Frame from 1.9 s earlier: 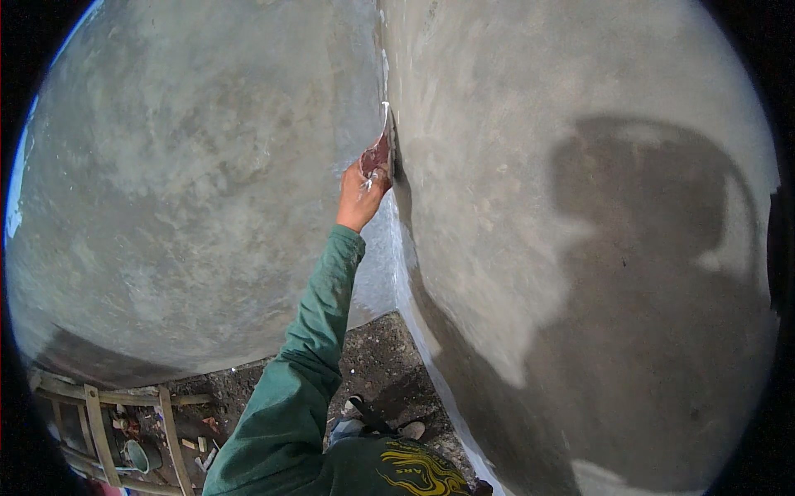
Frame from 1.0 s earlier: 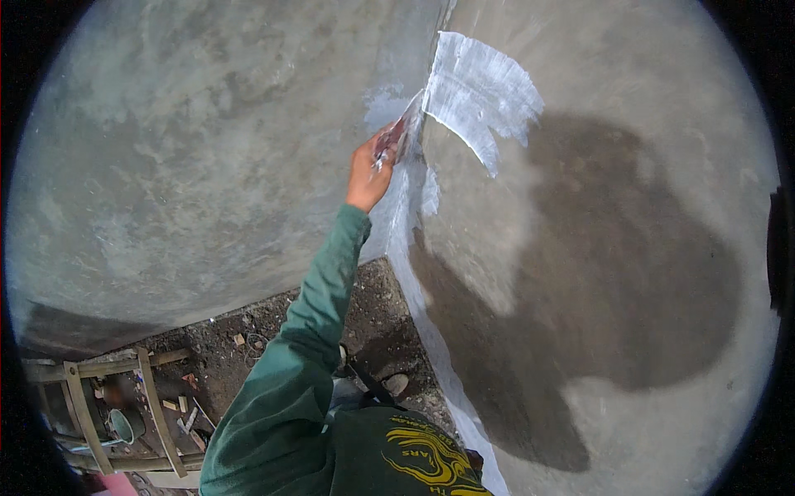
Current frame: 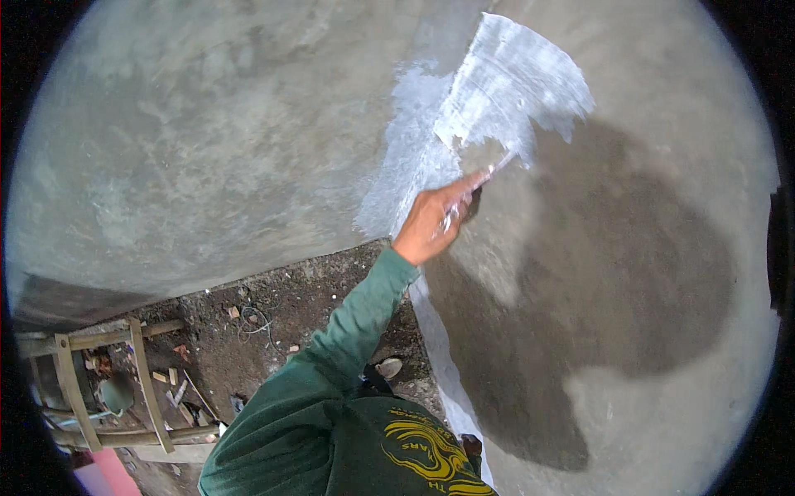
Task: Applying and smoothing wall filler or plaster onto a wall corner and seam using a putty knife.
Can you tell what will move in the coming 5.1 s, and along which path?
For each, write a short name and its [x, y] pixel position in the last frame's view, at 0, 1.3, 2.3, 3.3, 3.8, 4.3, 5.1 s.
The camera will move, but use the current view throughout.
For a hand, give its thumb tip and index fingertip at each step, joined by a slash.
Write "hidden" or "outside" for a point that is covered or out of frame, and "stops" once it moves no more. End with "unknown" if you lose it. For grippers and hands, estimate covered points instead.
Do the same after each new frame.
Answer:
wide red plastic scraper: [477, 185] [399, 194] [410, 213] [390, 155] [456, 114] [379, 194] [398, 131]
left hand: [450, 199]/[471, 167] [392, 209]/[395, 186] [405, 228]/[409, 205] [393, 152]/[393, 154] [461, 120]/[458, 124] [374, 198]/[377, 198] [403, 130]/[402, 132]
right hand: [456, 436]/[454, 438] [461, 418]/[455, 421] [460, 418]/[460, 416] [447, 419]/[447, 421] [446, 417]/[449, 417] [463, 430]/[464, 432] [453, 420]/[449, 424]

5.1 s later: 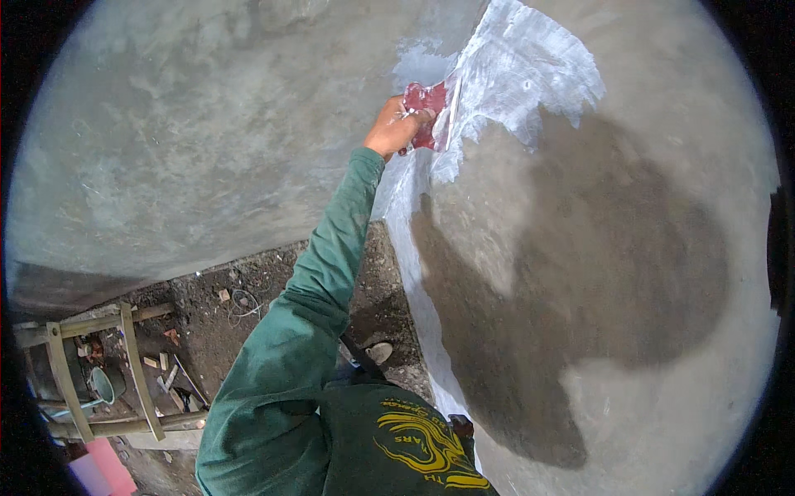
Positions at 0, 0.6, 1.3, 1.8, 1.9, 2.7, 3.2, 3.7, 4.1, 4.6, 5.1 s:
wide red plastic scraper: [427, 114] [419, 187] [443, 143] [389, 186] [364, 188] [332, 216] [348, 193] [400, 182] [430, 181] [462, 203] [431, 137]
small putty knife: hidden hidden hidden [478, 283] [463, 239] [392, 177] [439, 282] hidden hidden hidden hidden
left hand: [432, 113]/[431, 115] [412, 193]/[413, 197] [444, 143]/[446, 145] [377, 194]/[381, 184] [348, 194]/[352, 180] [312, 219]/[317, 197] [338, 201]/[340, 201] [397, 187]/[400, 186] [430, 184]/[434, 178] [452, 217]/[462, 199] [429, 142]/[434, 125]
right hand: [452, 414]/[447, 418] [439, 417]/[439, 420] [447, 422]/[452, 421] [471, 288]/[470, 274] [455, 243]/[454, 230] [370, 175]/[378, 173] [429, 288]/[444, 271] [427, 449]/[437, 446] [439, 456]/[445, 452] [457, 432]/[457, 426] [444, 439]/[451, 435]

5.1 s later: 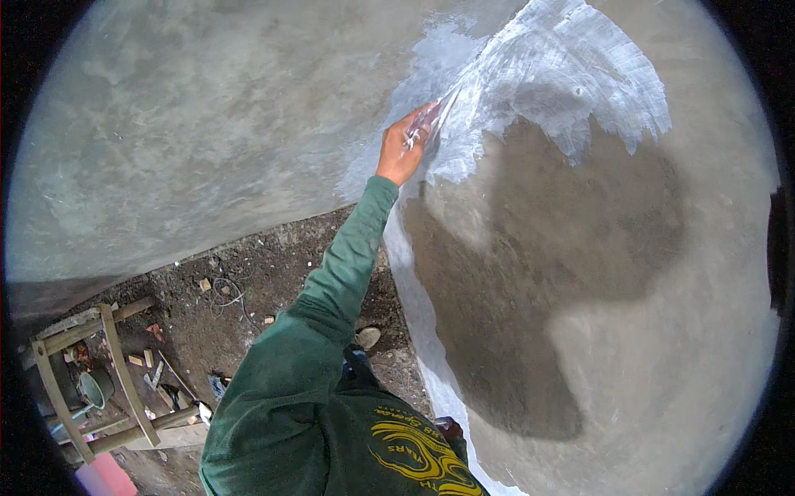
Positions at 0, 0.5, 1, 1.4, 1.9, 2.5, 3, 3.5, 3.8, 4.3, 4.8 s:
wide red plastic scraper: [427, 122] [489, 184] [499, 65] [479, 61] outside outside [646, 51] [445, 123] [565, 155] hidden outside
small putty knife: hidden hidden hidden hidden hidden hidden hidden [410, 298] [420, 280] [500, 122] hidden
left hand: [425, 128]/[431, 108] [474, 198]/[492, 173] [489, 83]/[498, 54] [465, 81]/[479, 52] [482, 24]/[485, 4] [513, 7]/outside [627, 85]/[635, 54] [384, 113]/[393, 100] [502, 144]/[506, 123] [540, 131]/[564, 99] [414, 1]/outside
right hand: [433, 424]/[438, 419] [442, 410]/[443, 405] [439, 416]/[443, 412] [410, 400]/[414, 393] [420, 377]/[426, 367] [420, 374]/[428, 363] [417, 359]/[427, 346] [396, 307]/[404, 289] [466, 266]/[503, 220] unknown

